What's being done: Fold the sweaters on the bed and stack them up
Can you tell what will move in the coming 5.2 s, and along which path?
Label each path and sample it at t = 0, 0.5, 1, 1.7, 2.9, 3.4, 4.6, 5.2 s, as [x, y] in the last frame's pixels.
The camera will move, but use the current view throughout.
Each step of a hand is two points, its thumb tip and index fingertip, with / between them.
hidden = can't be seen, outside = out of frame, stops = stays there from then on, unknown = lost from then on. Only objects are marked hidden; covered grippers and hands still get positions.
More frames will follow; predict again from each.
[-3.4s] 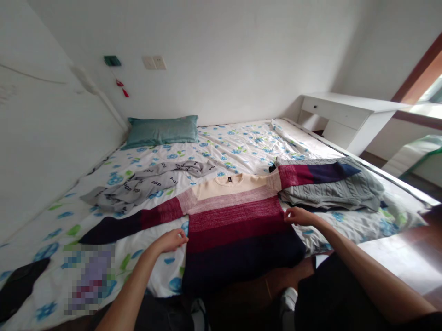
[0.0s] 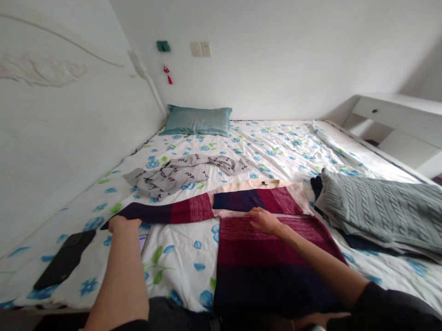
cream, maroon and navy striped sweater: [271, 237] [280, 237] [269, 236] [269, 235] [268, 214] [268, 209] [274, 228] [266, 222]
right hand: [253, 223]/[245, 218] [297, 207]/[295, 208] [295, 201]/[297, 201] [309, 203]/[309, 199] [303, 165]/[305, 161] [313, 228]/[317, 227] [343, 276]/[351, 272] [305, 204]/[303, 200]

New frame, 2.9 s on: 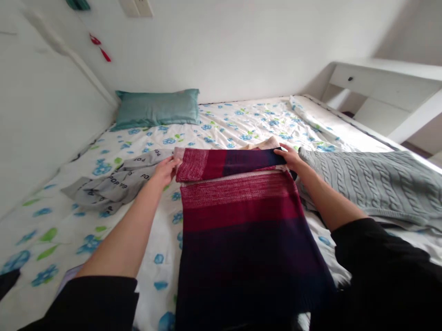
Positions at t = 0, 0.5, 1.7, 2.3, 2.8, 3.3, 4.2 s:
cream, maroon and navy striped sweater: [240, 211] [239, 207] [243, 231] [237, 223] [238, 216] [237, 214] [240, 244]
left hand: [182, 162]/[179, 158] [194, 241]/[186, 240] outside [190, 207]/[182, 207] unknown
right hand: [273, 151]/[275, 146] [287, 219]/[291, 216] [317, 267]/[324, 261] [278, 194]/[277, 189] [268, 166]/[272, 164] [262, 162]/[265, 156] [286, 224]/[290, 212]

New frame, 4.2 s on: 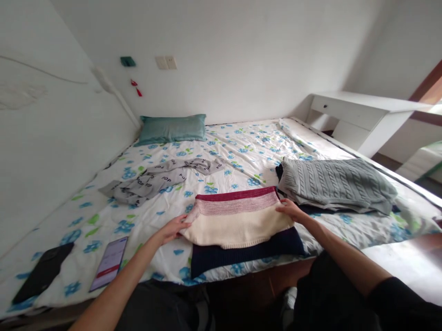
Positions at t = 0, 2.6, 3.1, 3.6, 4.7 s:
cream, maroon and navy striped sweater: [238, 223] [244, 229] [244, 229] [233, 205] [234, 208]
right hand: [274, 209]/[278, 202] [284, 227]/[283, 217] [276, 206]/[281, 202] unknown

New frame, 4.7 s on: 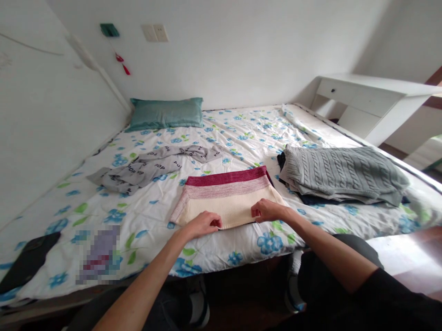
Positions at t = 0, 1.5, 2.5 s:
left hand: [215, 230]/[219, 230] [196, 212]/[192, 213] [196, 211]/[190, 202]
right hand: [258, 220]/[254, 219] [276, 198]/[278, 198] [274, 200]/[278, 202]

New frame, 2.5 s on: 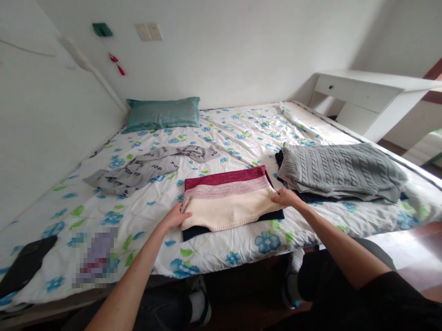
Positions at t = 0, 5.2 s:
cream, maroon and navy striped sweater: [230, 200] [342, 164]
gray POP print sweater: [144, 169] [161, 176]
left hand: [194, 214]/[188, 205] [209, 184]/[213, 186]
right hand: [273, 201]/[277, 202] [257, 217]/[256, 207]

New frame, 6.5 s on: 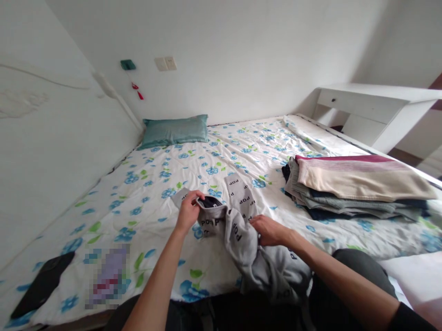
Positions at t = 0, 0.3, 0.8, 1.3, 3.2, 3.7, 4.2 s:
gray POP print sweater: [252, 244] [247, 268] [256, 274] [255, 272] [240, 233] [239, 236] [241, 233]
left hand: [201, 205]/[203, 201] [229, 221]/[220, 221] [228, 235]/[236, 222] [225, 286]/[227, 281] [189, 228]/[189, 219] unknown
right hand: [253, 246]/[248, 244] [240, 236]/[234, 232] [250, 234]/[251, 235] [270, 209]/[273, 209] [297, 211]/[294, 202] [336, 217]/[331, 217] [385, 159]/[377, 158]

